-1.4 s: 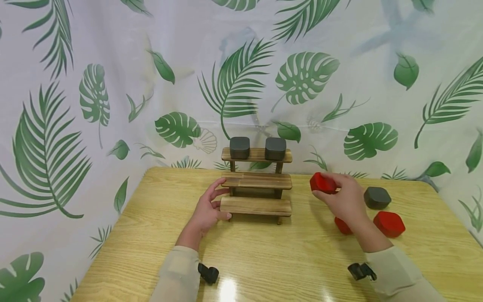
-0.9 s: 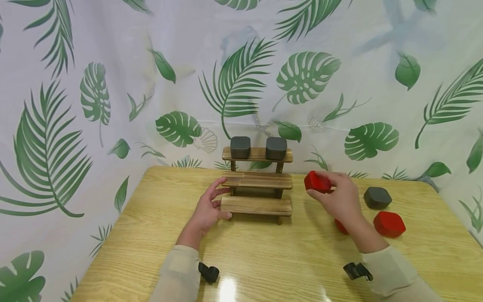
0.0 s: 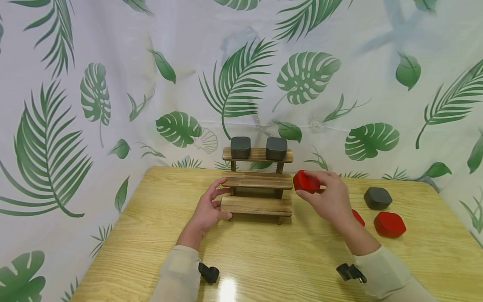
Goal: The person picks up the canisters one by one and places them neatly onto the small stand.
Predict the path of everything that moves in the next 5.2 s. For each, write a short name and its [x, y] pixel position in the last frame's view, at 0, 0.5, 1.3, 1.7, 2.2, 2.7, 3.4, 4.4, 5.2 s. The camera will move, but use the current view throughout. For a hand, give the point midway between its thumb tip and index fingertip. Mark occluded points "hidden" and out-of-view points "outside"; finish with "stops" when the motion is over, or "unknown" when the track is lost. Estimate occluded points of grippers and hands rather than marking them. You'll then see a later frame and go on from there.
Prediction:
red square canister: [306, 182] [298, 181] [287, 180] [283, 180] [277, 178] [269, 177] [256, 175] [244, 173] [242, 172]
right hand: [304, 179] [296, 178] [286, 178] [282, 177] [275, 176] [268, 176] [256, 174] [244, 171] unknown

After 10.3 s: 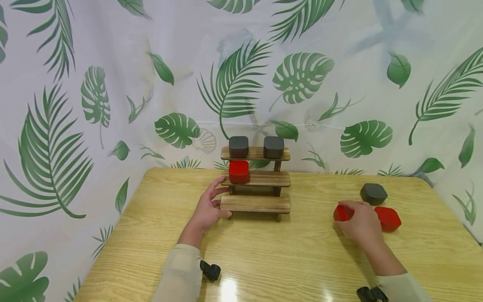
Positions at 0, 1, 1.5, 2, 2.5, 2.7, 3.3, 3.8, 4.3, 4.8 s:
red square canister: [347, 216] [346, 215] [340, 210] [333, 201] [323, 195] [319, 192] [305, 183] [296, 180] [287, 176] [280, 174]
right hand: [336, 208] [337, 208] [332, 203] [325, 195] [317, 188] [312, 185] [300, 178] [292, 176] [283, 172] [276, 170]

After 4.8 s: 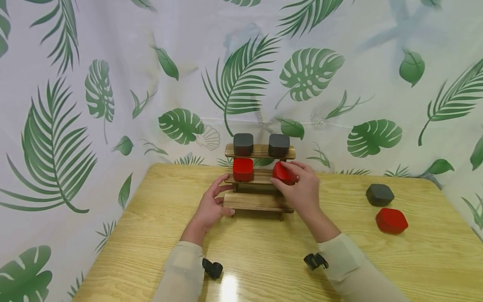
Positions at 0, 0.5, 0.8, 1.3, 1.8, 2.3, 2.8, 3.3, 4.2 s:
right hand: [281, 169] [277, 168] [275, 168] [275, 168] [281, 169] [299, 169] [326, 172] [351, 176] [367, 182]

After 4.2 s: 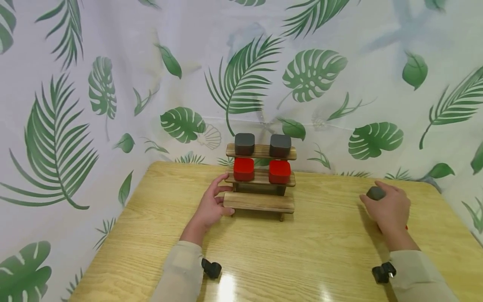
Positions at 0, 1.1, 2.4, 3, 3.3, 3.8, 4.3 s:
dark gray square canister: [379, 196] [378, 196] [377, 195] [376, 193] [374, 193] [369, 194] [360, 197]
right hand: [367, 184] [368, 189] [367, 190] [367, 189] [364, 188] [360, 188] [351, 190]

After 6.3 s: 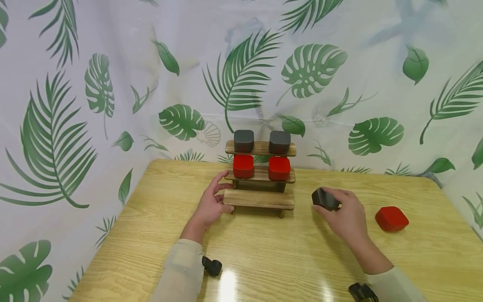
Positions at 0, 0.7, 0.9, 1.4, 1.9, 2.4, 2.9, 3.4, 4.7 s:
dark gray square canister: [325, 200] [317, 202] [313, 202] [305, 203] [297, 202] [290, 201] [282, 199] [275, 200] [260, 196]
right hand: [320, 194] [311, 197] [308, 197] [301, 197] [294, 196] [288, 196] [280, 195] [273, 195] [259, 193]

